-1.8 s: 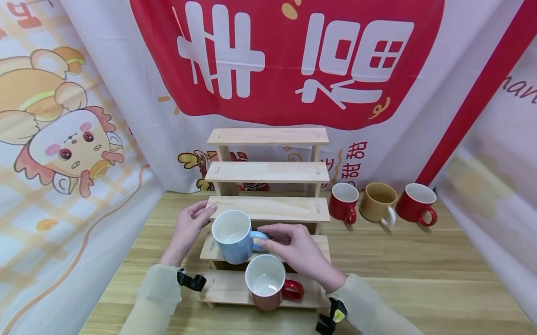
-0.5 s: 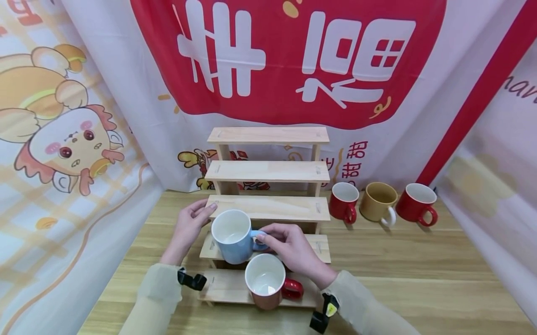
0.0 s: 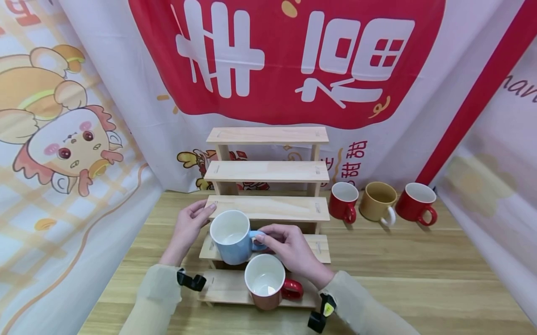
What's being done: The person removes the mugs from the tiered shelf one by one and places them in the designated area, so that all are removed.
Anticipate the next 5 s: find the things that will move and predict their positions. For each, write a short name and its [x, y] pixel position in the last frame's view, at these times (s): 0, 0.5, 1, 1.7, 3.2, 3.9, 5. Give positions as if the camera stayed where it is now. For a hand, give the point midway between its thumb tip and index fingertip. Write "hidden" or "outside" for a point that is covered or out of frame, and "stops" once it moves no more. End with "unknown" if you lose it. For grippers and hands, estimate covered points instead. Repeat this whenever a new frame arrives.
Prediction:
light blue mug: [233, 237] [236, 229] [256, 215] [295, 207] [412, 217] [446, 237] [450, 246]
right hand: [253, 235] [257, 227] [276, 216] [317, 210] [432, 228] [461, 248] [466, 256]

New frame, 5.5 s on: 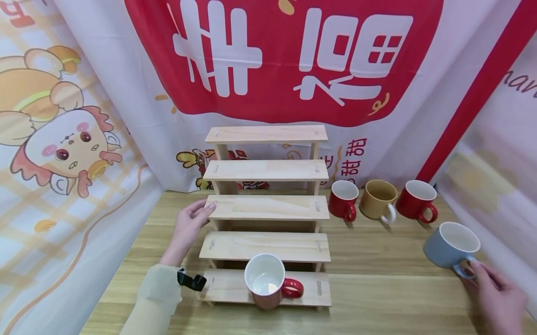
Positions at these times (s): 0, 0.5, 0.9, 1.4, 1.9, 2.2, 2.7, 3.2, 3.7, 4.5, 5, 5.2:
right hand: [464, 261] [471, 253] [468, 233] [414, 218] [358, 224] [335, 233] [306, 253] [288, 277] [283, 281] stops

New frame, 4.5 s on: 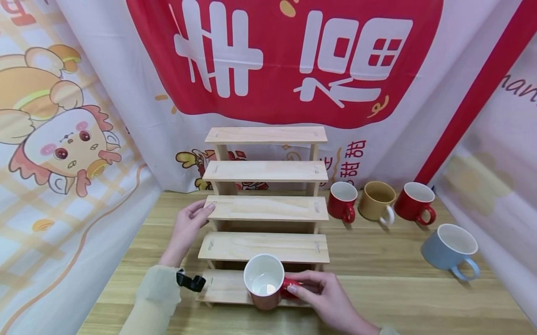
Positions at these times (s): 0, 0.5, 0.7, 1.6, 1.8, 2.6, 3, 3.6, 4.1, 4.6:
red mug with white inside: [265, 282] [265, 282] [265, 282] [264, 281] [266, 279] [292, 257] [308, 247] [337, 241] [363, 234] [391, 229]
right hand: [282, 282] [283, 283] [283, 283] [284, 283] [287, 281] [314, 263] [330, 253] [360, 248] [384, 244] [410, 241]

